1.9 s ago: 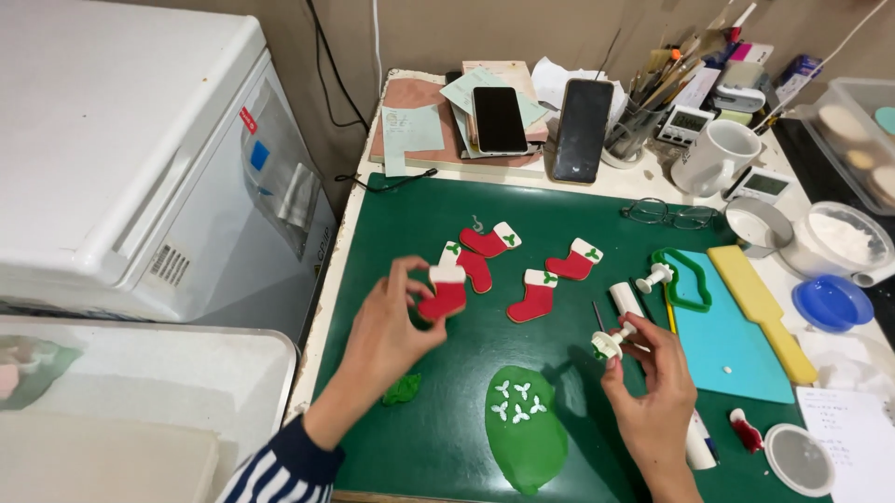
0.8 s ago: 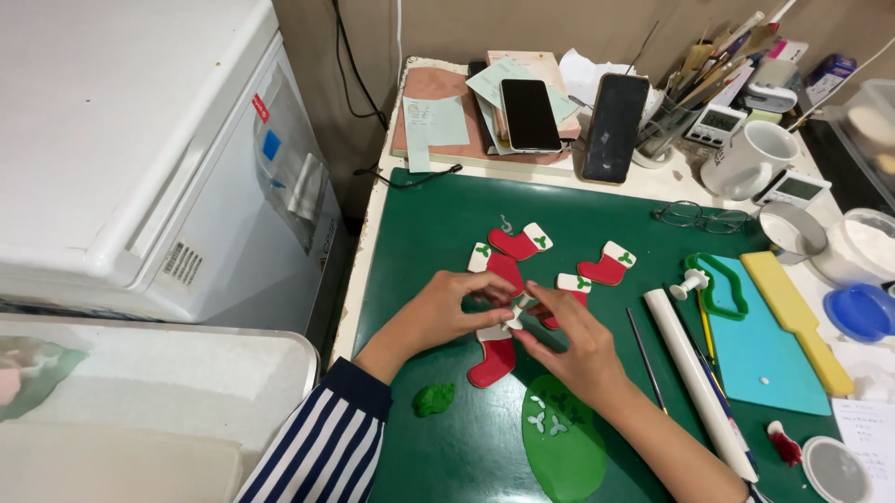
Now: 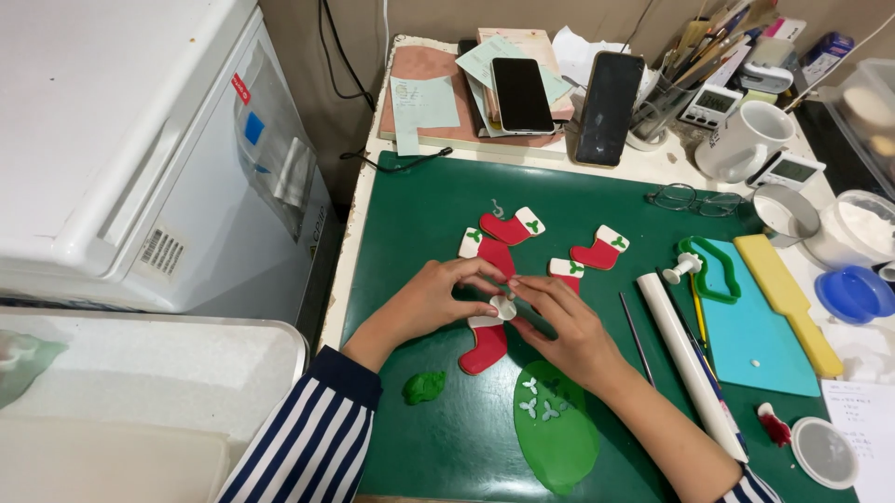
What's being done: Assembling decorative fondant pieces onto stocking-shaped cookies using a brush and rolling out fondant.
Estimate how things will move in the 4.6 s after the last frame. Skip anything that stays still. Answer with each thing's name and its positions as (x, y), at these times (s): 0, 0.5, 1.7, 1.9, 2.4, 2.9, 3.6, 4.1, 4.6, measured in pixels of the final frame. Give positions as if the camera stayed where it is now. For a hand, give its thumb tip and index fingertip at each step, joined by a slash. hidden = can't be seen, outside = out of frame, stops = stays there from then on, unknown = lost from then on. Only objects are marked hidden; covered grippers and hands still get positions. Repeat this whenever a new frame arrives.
white holly plunger cutter: (503, 306) (494, 311) (493, 312) (494, 312) (498, 308) (502, 306) (568, 273) (621, 340) (631, 341)
left hand: (495, 315)/(506, 284) (478, 299)/(506, 285) (482, 305)/(502, 293) (480, 304)/(502, 292) (489, 316)/(503, 291) (487, 314)/(504, 287) (500, 301)/(501, 255) (508, 356)/(515, 295) (495, 364)/(506, 290)
right hand: (513, 322)/(510, 287) (506, 329)/(501, 299) (502, 327)/(494, 304) (502, 327)/(495, 303) (504, 324)/(500, 302) (511, 321)/(510, 296) (576, 292)/(578, 252) (620, 348)/(580, 314) (550, 377)/(548, 375)

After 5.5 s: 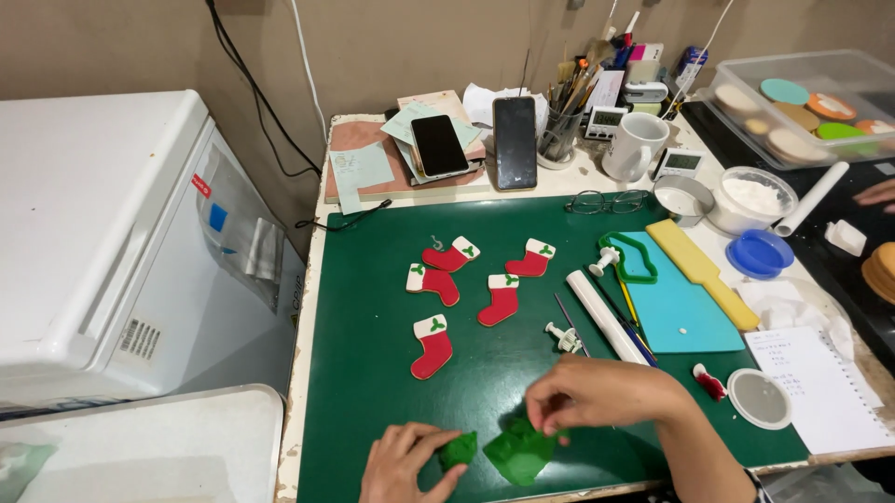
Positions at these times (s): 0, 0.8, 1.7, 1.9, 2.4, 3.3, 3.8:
red stocking cookie: (434, 347) (434, 347) (434, 347) (434, 347) (434, 347) (434, 347) (438, 328)
green fondant sheet: (522, 447) (529, 457) outside outside outside hidden hidden
left hand: (464, 465)/(459, 433) (461, 474)/(491, 441) (462, 449)/(452, 398) (478, 443)/(467, 386) (490, 445)/(476, 392) (449, 431)/(431, 387) (446, 406)/(419, 359)
right hand: (543, 433)/(545, 435) (493, 490)/(497, 435) (747, 480)/outside outside outside (508, 405)/(537, 342) (459, 398)/(464, 332)

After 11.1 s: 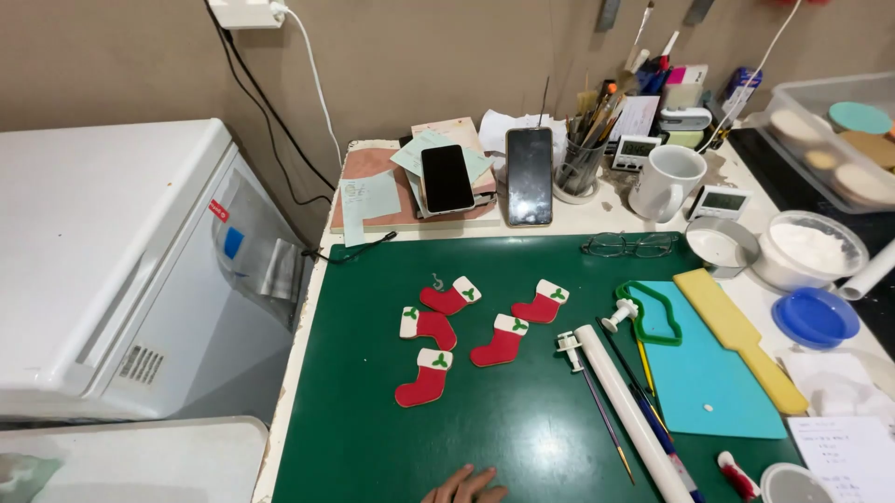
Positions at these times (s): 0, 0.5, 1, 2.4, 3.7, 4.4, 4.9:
white rolling pin: (632, 419) (632, 419) (629, 397) (406, 467) outside (415, 485) (413, 495)
white fondant piece: hidden (503, 490) (457, 466) (457, 466) (442, 490) (434, 492) (434, 492)
left hand: (499, 485)/(506, 484) outside/(444, 457) (422, 488)/(440, 427) (392, 425)/(388, 368) outside (411, 464)/(408, 396) (409, 492)/(408, 418)

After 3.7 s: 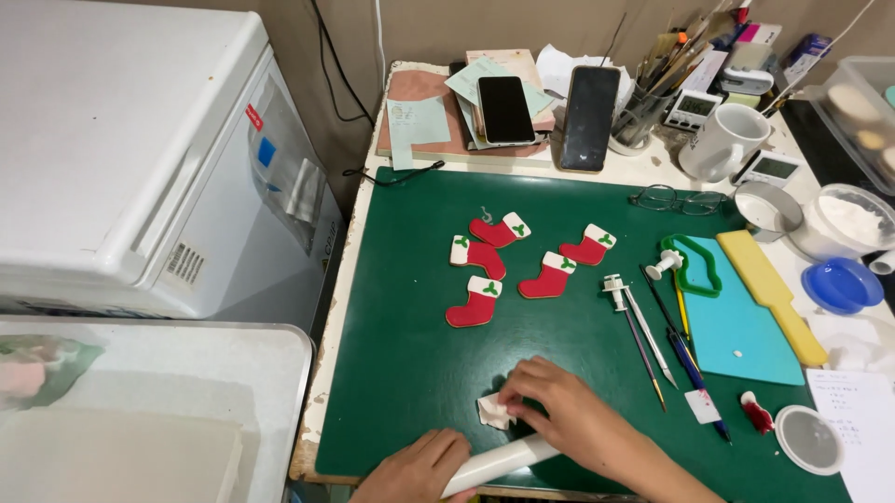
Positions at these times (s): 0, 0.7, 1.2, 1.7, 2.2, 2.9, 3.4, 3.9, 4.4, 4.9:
white rolling pin: (496, 462) (483, 402) (483, 409) (483, 428) outside (490, 446) (488, 426) (487, 427) (499, 477) (515, 502)
white fondant piece: (495, 411) (496, 410) (496, 410) (496, 410) (507, 426) (505, 445) (505, 445) (505, 445) (502, 437) (513, 424)
left hand: (479, 487)/(463, 468) (474, 385)/(473, 323) (470, 409)/(476, 343) (487, 443)/(463, 370) outside/(475, 491) (488, 467)/(479, 386) (478, 421)/(471, 355) (477, 417)/(467, 354) (480, 498)/(481, 468) (454, 499)/(482, 479)
right hand: (507, 408)/(502, 409) (503, 352)/(491, 305) (502, 377)/(490, 328) (506, 394)/(492, 354) (522, 426)/(512, 416) (508, 407)/(493, 356) (509, 374)/(495, 328) (509, 375)/(495, 331) (500, 435)/(496, 428) (534, 410)/(511, 423)

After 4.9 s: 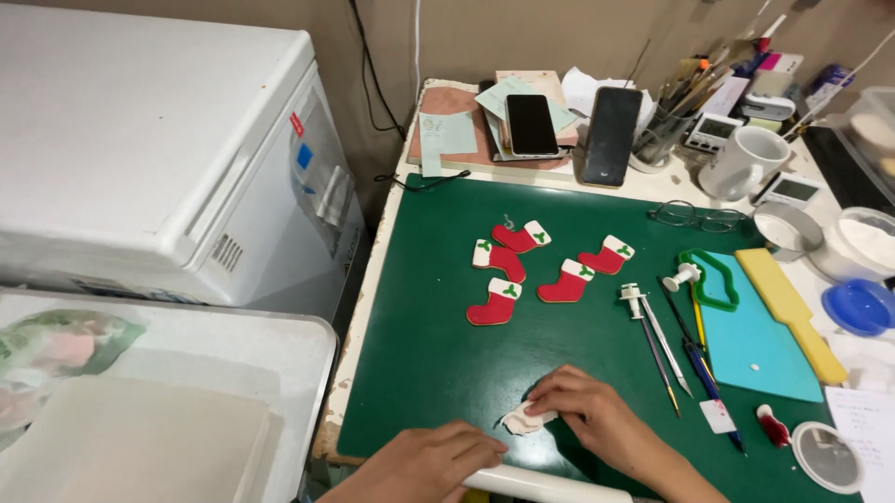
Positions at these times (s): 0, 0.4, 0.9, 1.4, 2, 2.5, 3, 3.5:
white rolling pin: (529, 485) (518, 403) (513, 392) (508, 379) (519, 451) (519, 428) (518, 404) (514, 385)
white fondant piece: (527, 418) (521, 415) (521, 415) (521, 415) (521, 412) (518, 407) (523, 387) (523, 387)
left hand: (469, 480)/(496, 463) (490, 414)/(503, 391) (491, 380)/(487, 332) (483, 364)/(491, 315) (502, 467)/(499, 445) outside/(520, 495) (482, 423)/(497, 393) (507, 386)/(499, 327)
right hand: (549, 404)/(526, 414) (549, 367)/(527, 335) (538, 343)/(531, 297) (533, 337)/(525, 293) (533, 407)/(529, 391) (534, 430)/(528, 432) (541, 355)/(529, 343) (529, 344)/(517, 298)

